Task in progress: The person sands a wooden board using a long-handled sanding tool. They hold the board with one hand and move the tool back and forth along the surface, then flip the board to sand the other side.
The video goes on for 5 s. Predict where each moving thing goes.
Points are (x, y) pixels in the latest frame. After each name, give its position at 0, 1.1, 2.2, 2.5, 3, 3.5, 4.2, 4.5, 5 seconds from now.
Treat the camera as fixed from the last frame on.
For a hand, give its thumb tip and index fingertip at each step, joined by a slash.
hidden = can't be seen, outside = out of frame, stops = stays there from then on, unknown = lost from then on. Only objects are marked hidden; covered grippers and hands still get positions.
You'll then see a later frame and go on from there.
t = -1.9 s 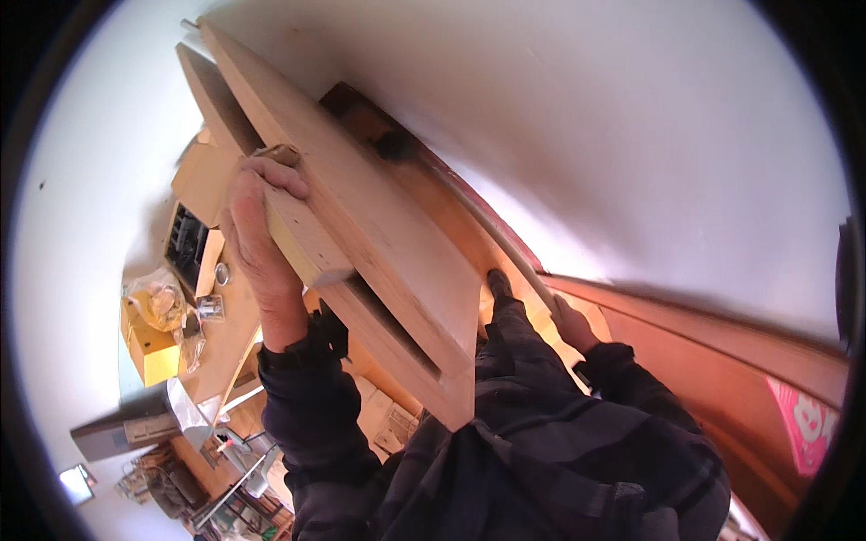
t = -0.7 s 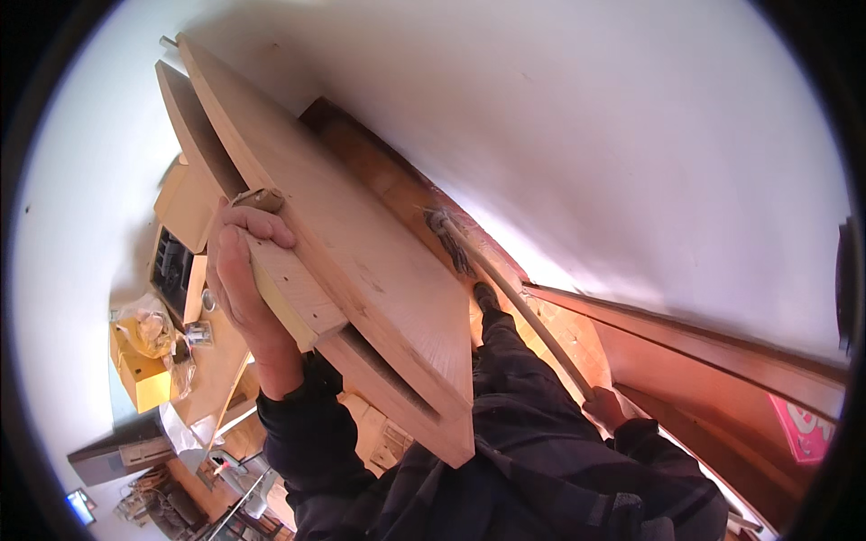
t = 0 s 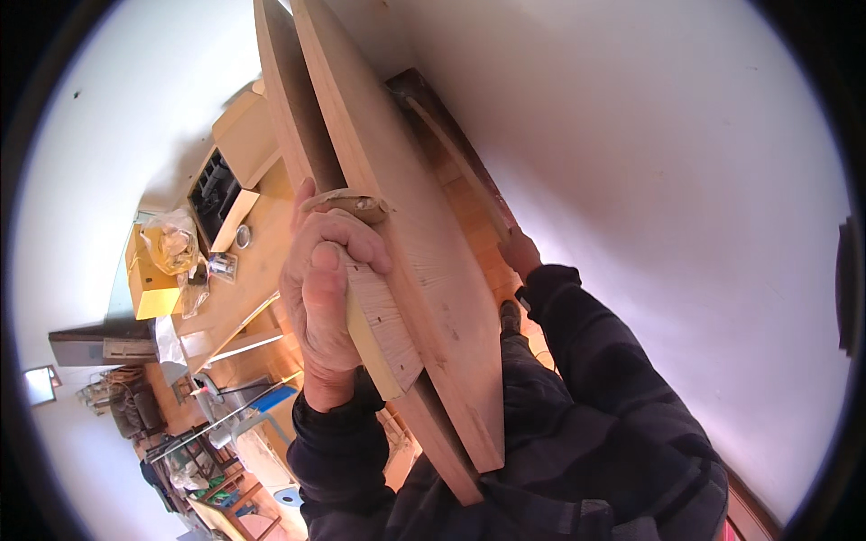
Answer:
stack of wooden boards: (392, 250) (418, 322) (411, 306) (404, 299) (403, 307) (425, 312) (420, 287) (415, 277) (429, 300)
wooden-handled mop: (460, 162) (544, 340) (537, 301) (511, 245) (533, 282) (565, 382) (490, 211) (478, 195) (513, 275)
right hand: (503, 242)/(510, 241) (572, 467)/(572, 469) (571, 409)/(577, 405) (552, 343)/(558, 339) (553, 364)/(561, 365) (579, 473)/(585, 473) (534, 297)/(540, 293) (506, 269)/(510, 260) (559, 383)/(565, 359)

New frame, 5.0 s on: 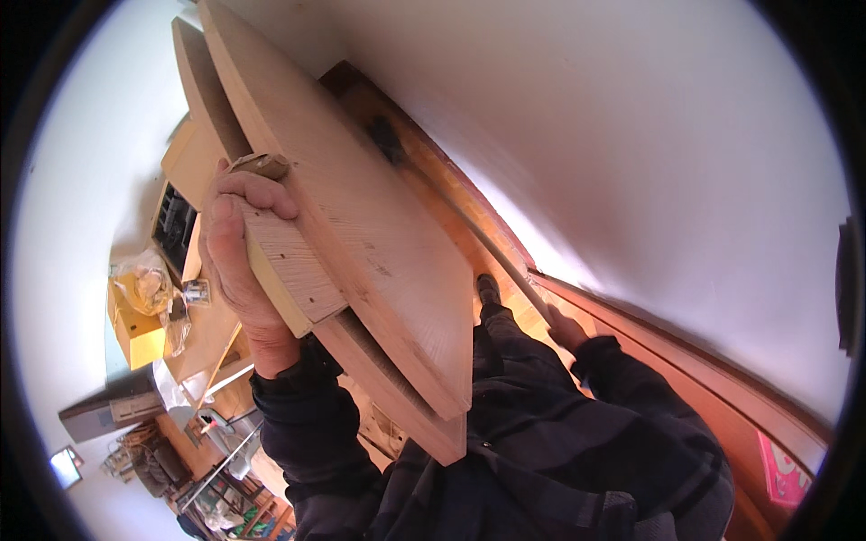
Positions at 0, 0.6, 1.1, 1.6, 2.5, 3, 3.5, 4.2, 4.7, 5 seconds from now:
stack of wooden boards: (341, 237) (342, 250) (315, 237) (299, 214) (355, 264) (370, 262) (365, 237) (352, 219) (359, 231) (362, 232)
wooden-handled mop: (476, 233) (536, 309) (531, 303) (443, 171) (473, 227) (527, 330) (549, 413) (557, 399) (562, 431) (556, 415)
left hand: (218, 201)/(272, 202) (226, 198)/(273, 207) (229, 199)/(278, 209) (228, 203)/(283, 213) (219, 193)/(268, 183) (213, 156)/(257, 145) (204, 140)/(235, 135) (184, 124)/(216, 117) (189, 128)/(222, 123) (195, 134)/(227, 125)
right hand: (550, 330)/(549, 305) (592, 391)/(599, 385) (588, 407)/(593, 408) (510, 268)/(520, 268) (516, 310)/(525, 315) (558, 449)/(562, 452) (552, 537)/outside (559, 478)/(563, 477) (561, 524)/(561, 522) (562, 513)/(563, 513)

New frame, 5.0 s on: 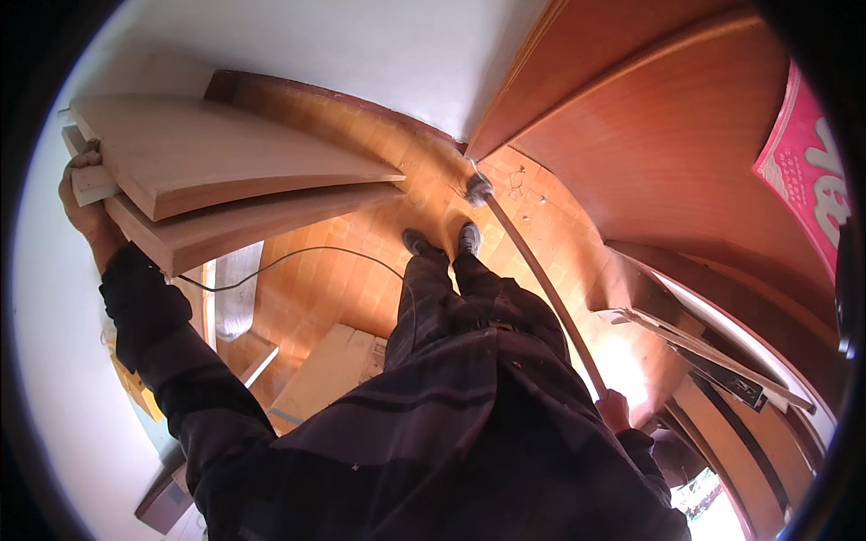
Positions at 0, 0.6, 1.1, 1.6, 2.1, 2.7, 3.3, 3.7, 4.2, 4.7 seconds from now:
stack of wooden boards: (214, 169) (198, 181) (199, 179) (214, 166) (213, 162) (201, 169) (208, 165) (213, 165) (213, 172) (206, 175)
wooden-handled mop: (547, 284) (448, 176) (436, 182) (549, 269) (543, 280) (426, 164) (539, 267) (572, 318) (513, 249) (429, 185)
left hand: (75, 173)/(88, 155) (75, 172)/(94, 150) (73, 172)/(94, 151) (77, 165)/(95, 149) (77, 163)/(95, 147) (74, 164)/(93, 147) (77, 162)/(93, 150) (79, 161)/(91, 150) (77, 160)/(95, 141) (75, 160)/(94, 138)
right hand: (601, 400)/(603, 399) (538, 268)/(546, 265) (501, 234)/(514, 233) (604, 362)/(616, 362) (599, 396)/(606, 394) (483, 222)/(493, 225) (561, 351)/(561, 358) (581, 423)/(588, 424) (578, 370)/(586, 368) (498, 246)/(510, 241)

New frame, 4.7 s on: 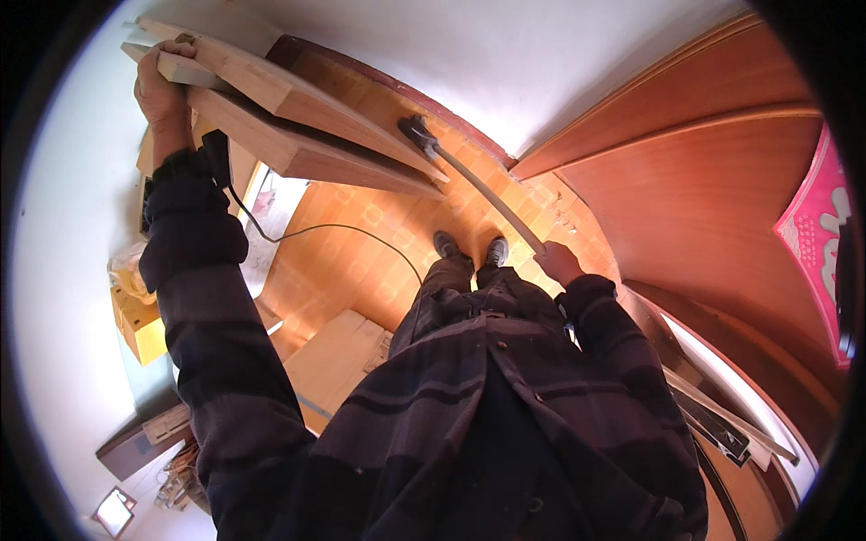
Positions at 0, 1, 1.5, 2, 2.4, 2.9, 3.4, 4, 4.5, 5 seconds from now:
stack of wooden boards: (284, 118) (291, 117) (276, 110) (273, 108) (271, 106) (254, 90) (236, 70) (203, 38) (217, 46) (227, 62)
wooden-handled mop: (482, 189) (584, 336) (504, 212) (479, 186) (550, 302) (558, 327) (430, 126) (340, 71) (389, 100) (559, 248)
left hand: (151, 55)/(178, 42) (147, 66)/(171, 52) (150, 65)/(180, 57) (146, 69)/(178, 59) (151, 75)/(168, 55) (178, 74)/(166, 49) (150, 72)/(184, 63) stops
right hand: (535, 260)/(546, 258) (605, 446)/(610, 443) (571, 325)/(581, 320) (517, 259)/(526, 270) (549, 406)/(553, 415) (562, 459)/(568, 457) (505, 226)/(513, 221) (376, 104)/(385, 109) (463, 161)/(473, 163) (634, 366)/(638, 360)

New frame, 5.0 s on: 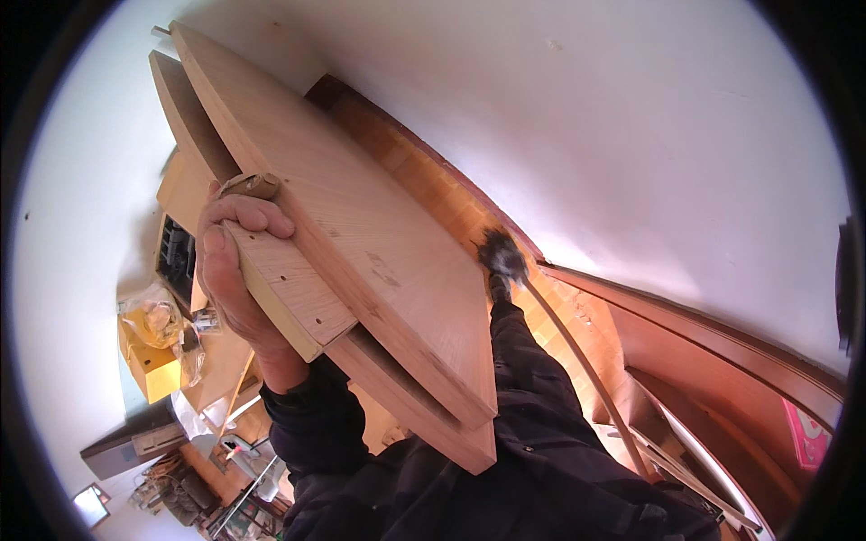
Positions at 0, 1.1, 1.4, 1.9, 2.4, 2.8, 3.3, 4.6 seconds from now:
stack of wooden boards: (345, 250) (320, 224) (302, 210) (314, 227) (360, 283) (370, 279) (373, 273) (361, 281)
wooden-handled mop: (579, 354) (412, 158) (401, 152) (434, 169) (553, 311) (569, 343) (572, 342) (479, 221)
left hand: (207, 236)/(259, 224) (216, 239)/(267, 226) (219, 236)/(270, 231) (214, 234)/(270, 225) (208, 239)/(263, 217) (205, 223)/(259, 206) (196, 215)/(243, 195) (200, 220)/(250, 203)
right hand: (629, 461)/(633, 455) (490, 241)/(496, 228) (448, 204)/(457, 201) (500, 236)/(510, 240) (621, 439)/(624, 434) (593, 447)/(605, 444) (601, 424)/(607, 423) (529, 294)/(538, 305)

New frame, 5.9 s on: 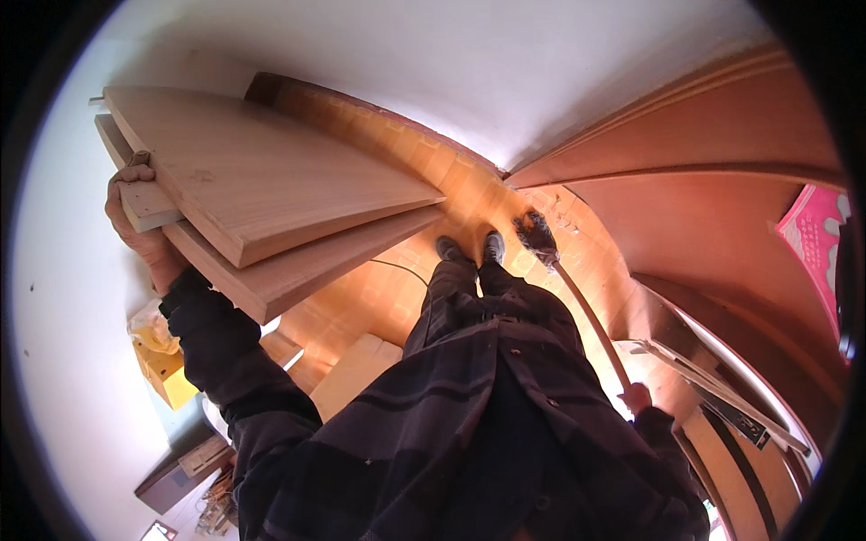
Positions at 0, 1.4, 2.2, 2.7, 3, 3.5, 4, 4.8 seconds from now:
stack of wooden boards: (257, 192) (236, 190) (267, 190) (265, 183) (264, 188) (254, 195) (267, 189) (276, 185)
wooden-handled mop: (585, 308) (408, 162) (587, 310) (569, 296) (563, 323) (517, 276) (483, 209) (602, 330)
left hand: (113, 194)/(138, 174) (117, 196)/(144, 173) (117, 189)/(139, 173) (120, 188)/(143, 171) (122, 186)/(146, 165) (123, 182)/(150, 159) (125, 175)/(151, 161) (126, 175)/(146, 163)
right hand: (615, 399)/(627, 399) (487, 222)/(479, 197) (623, 421)/(633, 414) (581, 376)/(586, 377) (575, 423)/(578, 422) (544, 388)/(549, 386) (512, 271)/(522, 276) (601, 402)/(605, 408)

